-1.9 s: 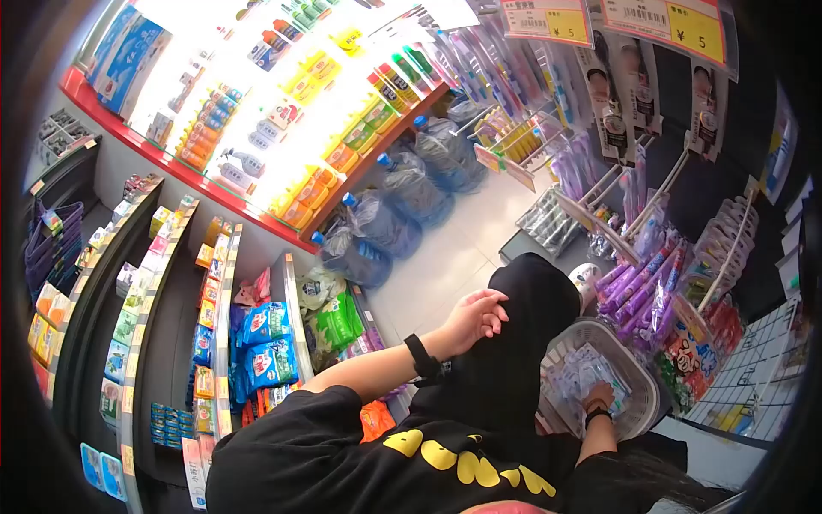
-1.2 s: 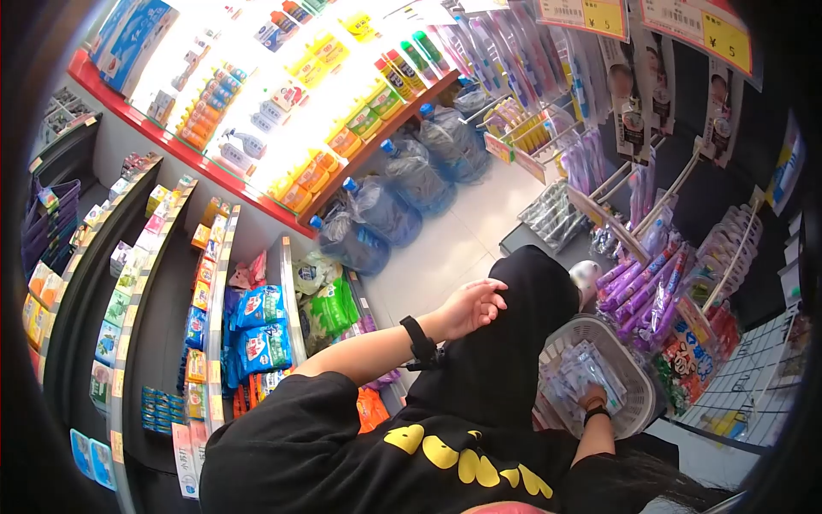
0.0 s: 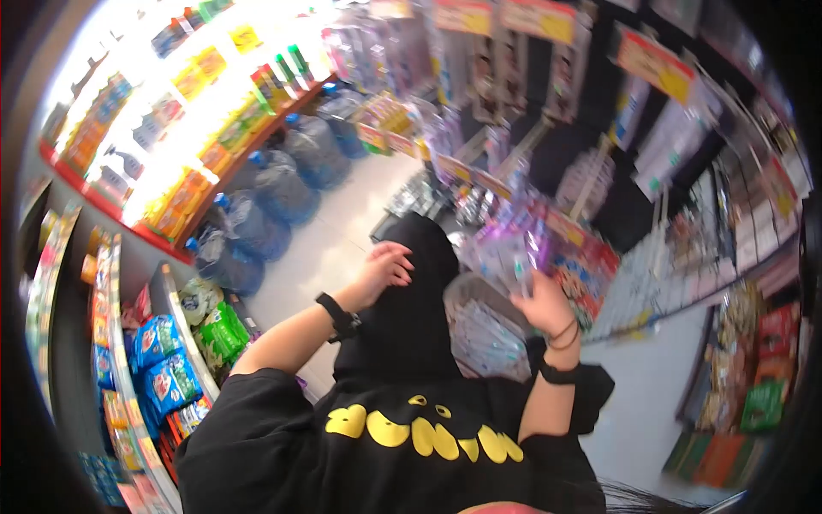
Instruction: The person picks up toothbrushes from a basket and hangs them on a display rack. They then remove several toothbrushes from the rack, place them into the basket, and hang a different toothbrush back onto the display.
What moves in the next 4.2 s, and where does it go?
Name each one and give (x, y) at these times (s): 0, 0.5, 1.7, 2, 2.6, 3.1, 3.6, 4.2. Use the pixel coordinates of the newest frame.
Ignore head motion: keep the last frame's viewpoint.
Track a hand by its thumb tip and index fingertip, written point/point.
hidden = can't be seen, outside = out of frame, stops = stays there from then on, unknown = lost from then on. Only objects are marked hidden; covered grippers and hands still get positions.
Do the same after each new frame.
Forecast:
packaged blue and white toothbrush: hidden (602, 262) (687, 190) (698, 180) (691, 174) (693, 162) (700, 156) (700, 156)
packaged green and white toothbrush: hidden (638, 277) (700, 307) (692, 306) hidden hidden (681, 288) (648, 251)
packaged green and white toothbrush: (516, 263) (575, 291) (637, 309) (633, 309) hidden hidden (629, 301) (637, 305)
left hand: (400, 252)/(408, 252) (506, 293)/(520, 278) (642, 182)/(639, 201) (653, 180)/(648, 197) (654, 176)/(652, 191) (673, 164)/(672, 180) (628, 266)/(630, 261) (587, 256)/(589, 256)
right hand: (513, 295)/(520, 274) (563, 292)/(569, 268) (623, 303)/(627, 284) (617, 305)/(621, 286) unknown

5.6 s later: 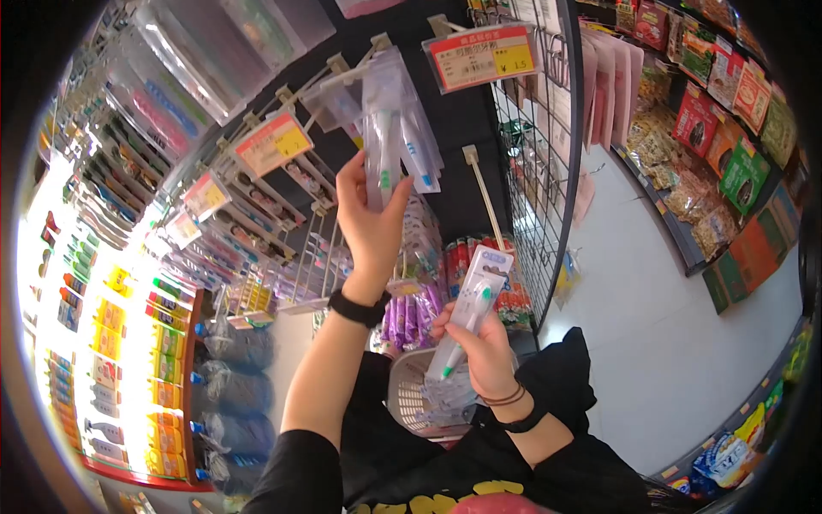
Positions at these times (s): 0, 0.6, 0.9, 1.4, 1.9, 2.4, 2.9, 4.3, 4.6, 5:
packaged green and white toothbrush: (383, 136) (407, 157) (407, 157) (407, 157) (407, 157) hidden hidden hidden hidden hidden
packaged green and white toothbrush: (470, 315) (486, 307) (383, 243) (386, 187) (405, 164) (412, 139) (404, 138) hidden hidden hidden
left hand: (406, 182)/(363, 154) (465, 350)/(465, 340) (381, 277)/(395, 276) (377, 210)/(391, 211) (402, 179)/(419, 186) (403, 139)/(427, 147) (418, 167)/(389, 158) (334, 325)/(342, 321) (325, 330)/(335, 327) (337, 329)/(345, 326)
right hand: (450, 327)/(450, 309) (476, 312)/(477, 283) (459, 318)/(456, 297) (445, 328)/(437, 321) (449, 325)/(439, 320) (456, 319)/(448, 314) (454, 316)/(445, 311) (452, 386)/(451, 369) (461, 384)/(460, 362) (463, 387)/(463, 365)

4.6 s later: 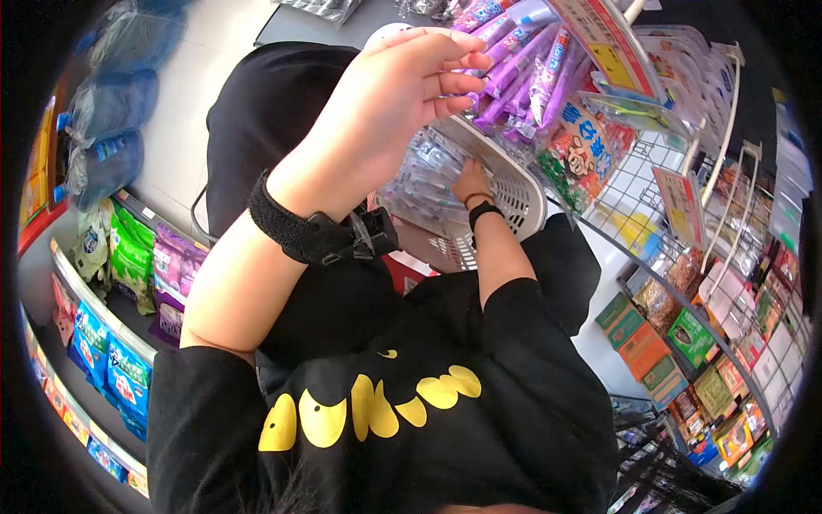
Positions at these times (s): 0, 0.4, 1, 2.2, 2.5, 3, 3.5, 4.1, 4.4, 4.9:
packaged green and white toothbrush: hidden hidden hidden (580, 264) (554, 194) (545, 183) (543, 186) (560, 195) (564, 197) (579, 208)
packaged blue and white toothbrush: hidden hidden hidden (552, 283) (516, 209) (557, 145) (553, 150) (573, 161) (558, 176) (608, 176)
packaged pink toothbrush: hidden hidden hidden hidden hidden hidden hidden hidden (435, 221) (480, 222)
left hand: (466, 41)/(483, 49) (492, 64)/(505, 69) (524, 82)/(530, 87) (585, 325)/(611, 250) (553, 242)/(554, 172) (546, 209)/(537, 144) (549, 213)/(538, 157) (557, 221)/(548, 162) (562, 222)/(555, 166) (571, 237)/(578, 197)
right hand: (451, 184)/(470, 157) (451, 188)/(468, 162) (462, 188)/(465, 174) (492, 273)/(509, 234) (443, 226)/(451, 195) (404, 221)/(407, 207) (408, 231)/(406, 220) (416, 211)/(420, 211) (430, 201)/(432, 200) (510, 191)/(531, 179)

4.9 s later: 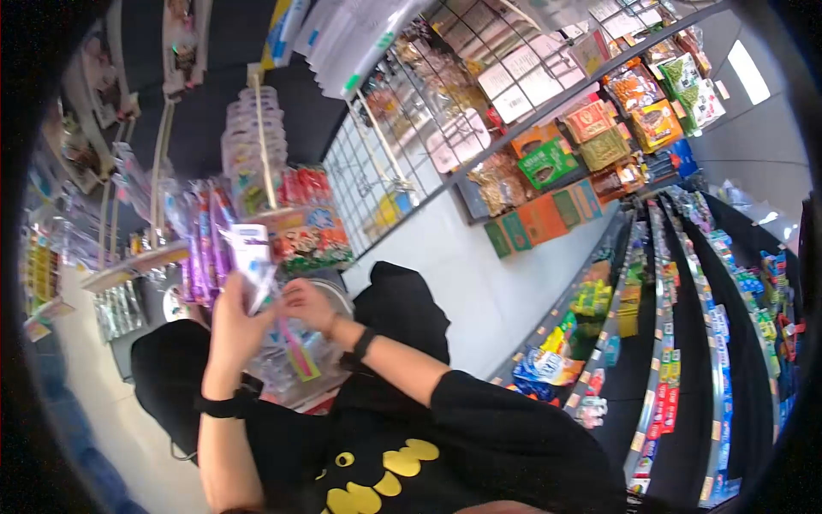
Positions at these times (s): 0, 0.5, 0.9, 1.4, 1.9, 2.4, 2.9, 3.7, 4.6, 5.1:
packaged green and white toothbrush: (261, 290) (291, 295) (312, 303) (297, 309) (304, 309) (302, 302) (310, 317) (330, 350) (261, 413) (282, 404)
packaged blue and white toothbrush: (250, 263) (285, 269) (308, 278) (295, 283) (302, 283) (296, 280) (302, 293) (316, 323) (278, 392) (296, 385)
packaged pink toothbrush: (293, 341) (424, 246) (527, 133) (527, 127) (524, 125) (453, 76) hidden hidden (425, 25) (424, 22)
left hand: (277, 303)/(254, 288) (308, 308)/(282, 290) (322, 317)/(297, 292) (307, 323)/(283, 296) (312, 322)/(287, 298) (313, 318)/(287, 296) (322, 315)/(301, 296) (353, 363)/(338, 326) (311, 399)/(268, 360) (330, 393)/(290, 359)
right hand: (282, 310)/(284, 290) (429, 236)/(434, 217) (545, 119)/(553, 99) (558, 86)/(554, 75) (548, 85)/(553, 73) (476, 33)/(487, 28) (692, 232)/(691, 216) (706, 307)/(721, 294) (419, 3)/(425, 10) (406, 9)/(415, 10)

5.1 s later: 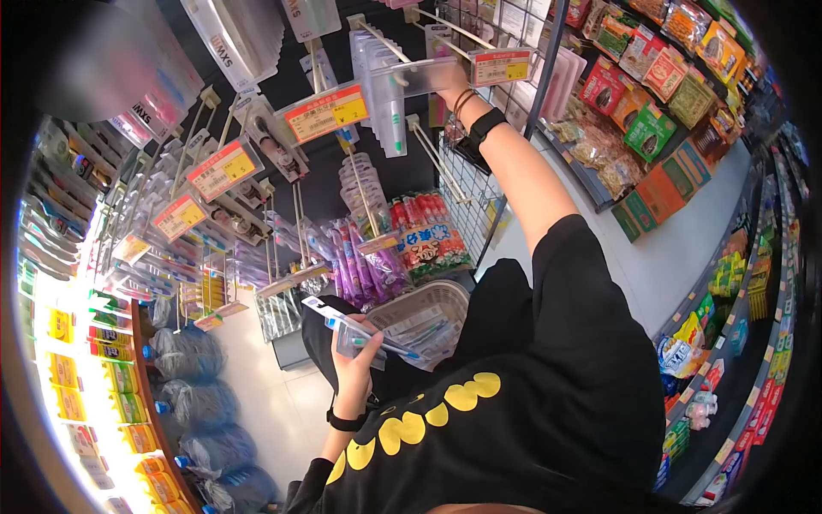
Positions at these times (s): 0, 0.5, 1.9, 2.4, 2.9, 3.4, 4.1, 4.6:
packaged green and white toothbrush: (353, 338) (363, 331) (387, 207) (403, 157) (402, 138) (391, 118) (391, 118) hidden
packaged blue and white toothbrush: (363, 330) (380, 328) (492, 287) (517, 288) (504, 291) (487, 274) (421, 165) (412, 143)
packaged pink toothbrush: (441, 67) hidden (434, 88) stops
left hand: (381, 336)/(363, 318) (391, 337)/(381, 312) (400, 219)/(397, 219) (416, 164)/(413, 170) (415, 135)/(416, 141) (386, 164)/(373, 157) (330, 347)/(331, 343) (354, 336)/(356, 331)
right hand: (416, 69)/(426, 62) (403, 248)/(393, 235) (500, 259)/(487, 249) (528, 261)/(514, 254) (513, 263)/(497, 257) (486, 248)/(474, 242) (411, 145)/(402, 142) (396, 102)/(389, 101)

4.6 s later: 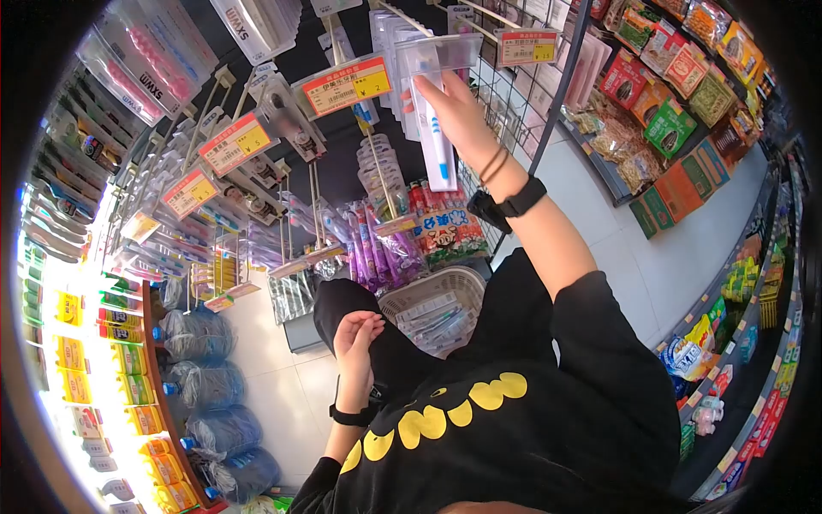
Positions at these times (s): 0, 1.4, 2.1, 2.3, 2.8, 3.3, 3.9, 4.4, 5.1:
packaged blue and white toothbrush: (434, 122) (421, 102) (421, 102) (421, 102) (421, 102) (421, 102) (421, 102) (421, 102) hidden
left hand: (368, 320)/(370, 315) (405, 295)/(411, 293) stops
right hand: (420, 78)/(411, 78) (460, 287)/(455, 289) stops

